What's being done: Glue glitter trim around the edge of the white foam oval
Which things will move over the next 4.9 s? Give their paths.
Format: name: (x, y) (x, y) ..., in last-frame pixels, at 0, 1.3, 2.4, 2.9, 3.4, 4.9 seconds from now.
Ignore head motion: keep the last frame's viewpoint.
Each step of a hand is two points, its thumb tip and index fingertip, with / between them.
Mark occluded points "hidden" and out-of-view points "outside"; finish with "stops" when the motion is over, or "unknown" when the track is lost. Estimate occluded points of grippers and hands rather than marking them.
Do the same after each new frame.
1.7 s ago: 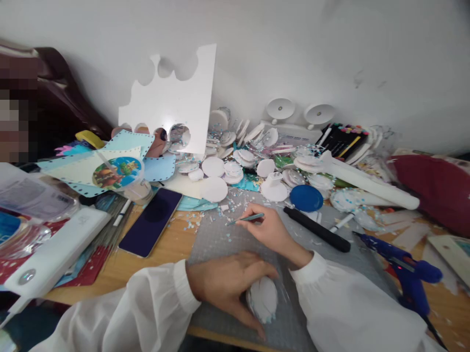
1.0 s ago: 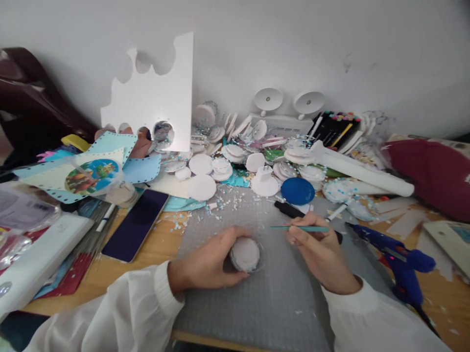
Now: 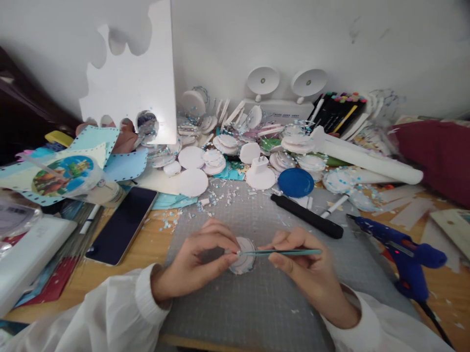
teal tweezers: (286, 252) (285, 251) (229, 309) (213, 297) (214, 293) (217, 301)
blue hot glue gun: (404, 250) (404, 250) (404, 250) hidden hidden (301, 245)
left hand: (237, 256)/(244, 255) (239, 260)/(243, 261) (231, 278)/(210, 293) (224, 269)/(207, 285) (224, 266)/(204, 277) (229, 277)/(202, 277)
right hand: (271, 254)/(280, 255) (273, 251)/(282, 253) (235, 316)/(225, 319) unknown

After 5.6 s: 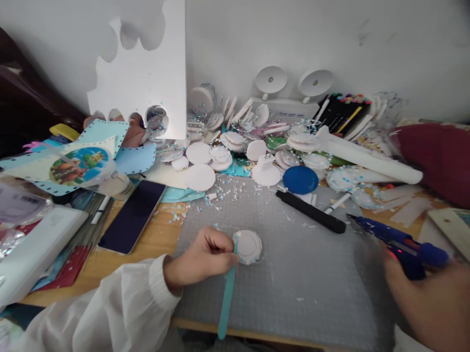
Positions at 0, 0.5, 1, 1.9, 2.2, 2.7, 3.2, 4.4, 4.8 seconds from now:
teal tweezers: (229, 287) (237, 285) (325, 236) (317, 238) (314, 241) (313, 245) (304, 232) (292, 230) (291, 229)
blue hot glue gun: (355, 244) (406, 249) stops
left hand: (239, 260)/(212, 263) (240, 246)/(211, 256) (250, 268)/(254, 227) (246, 271)/(249, 221) (247, 271)/(252, 223) (248, 268)/(251, 222) (249, 261)/(246, 223) (249, 266)/(249, 227) (244, 264)/(246, 224)

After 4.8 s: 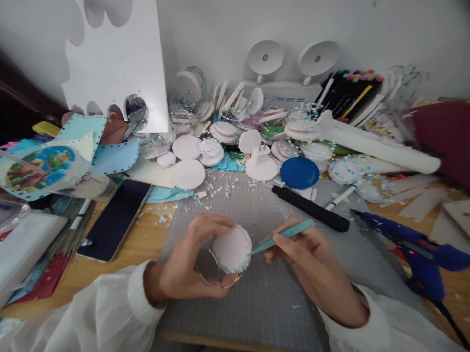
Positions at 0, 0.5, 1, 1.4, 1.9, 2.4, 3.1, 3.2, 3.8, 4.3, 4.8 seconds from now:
white foam oval with wire loops and trim: (233, 249) (233, 249) (232, 250) (230, 243) (230, 243) (236, 263) (240, 285) (240, 284) (235, 265) stops
teal tweezers: (283, 236) (284, 237) (283, 236) (279, 239) (284, 234) (306, 204) (229, 202) (230, 203) (303, 216) (292, 249) (290, 257)
left hand: (231, 274)/(230, 232) (232, 272)/(232, 234) (233, 272)/(237, 235) (230, 265)/(230, 229) (230, 264)/(230, 227) (232, 288)/(249, 251) (240, 329)/(253, 270) (240, 323)/(254, 268) (223, 298)/(255, 248) (234, 262)/(244, 250) (231, 254)/(242, 256)
right hand: (278, 237)/(277, 239) (276, 236)/(279, 241) (275, 234)/(278, 237) (270, 237)/(273, 240) (279, 229)/(281, 234) (290, 203)/(300, 202) (220, 206)/(223, 208) (221, 205)/(224, 207) (296, 216)/(306, 217) (278, 251)/(291, 252) (275, 261)/(288, 262)

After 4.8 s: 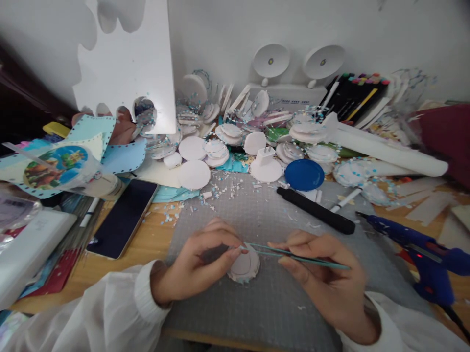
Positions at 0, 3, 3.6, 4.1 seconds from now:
teal tweezers: (297, 257) (209, 285) (207, 290) (208, 292)
blue hot glue gun: (426, 254) (434, 234) (314, 232) (305, 235)
left hand: (238, 253)/(249, 255) (231, 251)/(220, 276) (235, 255)/(216, 282) (236, 259)/(218, 283)
right hand: (282, 261)/(296, 261) (383, 228)/(418, 241) (288, 231)/(296, 231) (286, 234)/(292, 234)

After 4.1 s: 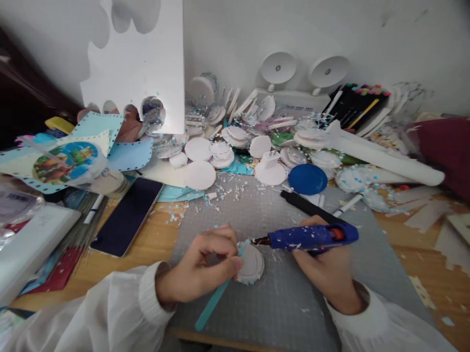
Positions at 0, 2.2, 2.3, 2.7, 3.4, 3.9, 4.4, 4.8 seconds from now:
teal tweezers: (219, 290) (225, 288) (227, 278) (229, 275) (351, 226) (330, 260) (327, 263) (335, 271)
blue hot glue gun: (310, 238) hidden (419, 249) stops
left hand: (246, 258)/(228, 282) (241, 249)/(242, 272) (237, 239)/(242, 262) (231, 230)/(216, 253) (254, 291)/(265, 248) (257, 302)/(262, 244) (258, 303)/(262, 245) (258, 297)/(262, 243)

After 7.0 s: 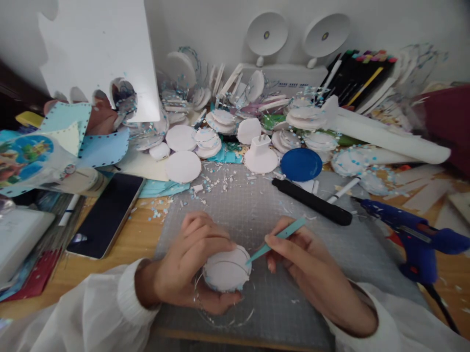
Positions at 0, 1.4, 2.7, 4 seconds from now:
white foam oval with wire loops and trim: (227, 269) (234, 265) stops
teal tweezers: (278, 240) (302, 213) (280, 239) (235, 179)
left hand: (238, 294)/(238, 250) (244, 310)/(247, 247) (225, 259)/(218, 262) (220, 278)/(182, 291)
right hand: (267, 235)/(275, 245) (298, 216)/(294, 214) (272, 242)/(277, 234) (223, 180)/(230, 184)

